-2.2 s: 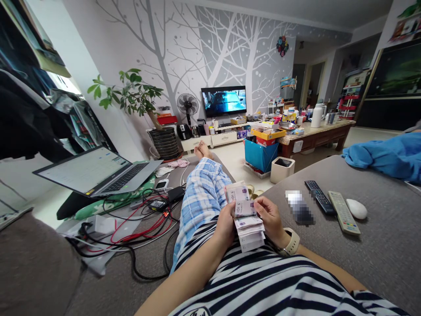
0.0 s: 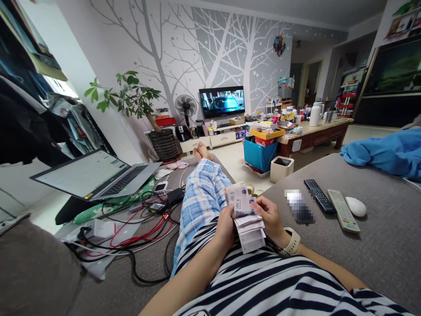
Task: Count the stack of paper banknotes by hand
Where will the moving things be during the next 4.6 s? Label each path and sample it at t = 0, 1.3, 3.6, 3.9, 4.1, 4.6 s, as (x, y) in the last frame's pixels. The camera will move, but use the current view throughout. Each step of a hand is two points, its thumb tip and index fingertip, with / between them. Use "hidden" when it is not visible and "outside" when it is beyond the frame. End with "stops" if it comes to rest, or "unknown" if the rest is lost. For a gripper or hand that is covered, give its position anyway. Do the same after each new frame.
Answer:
right hand: (253, 204)/(255, 211) (249, 206)/(247, 210) (247, 197)/(250, 198) (245, 198)/(250, 205) (245, 198)/(250, 204) (246, 199)/(250, 208)

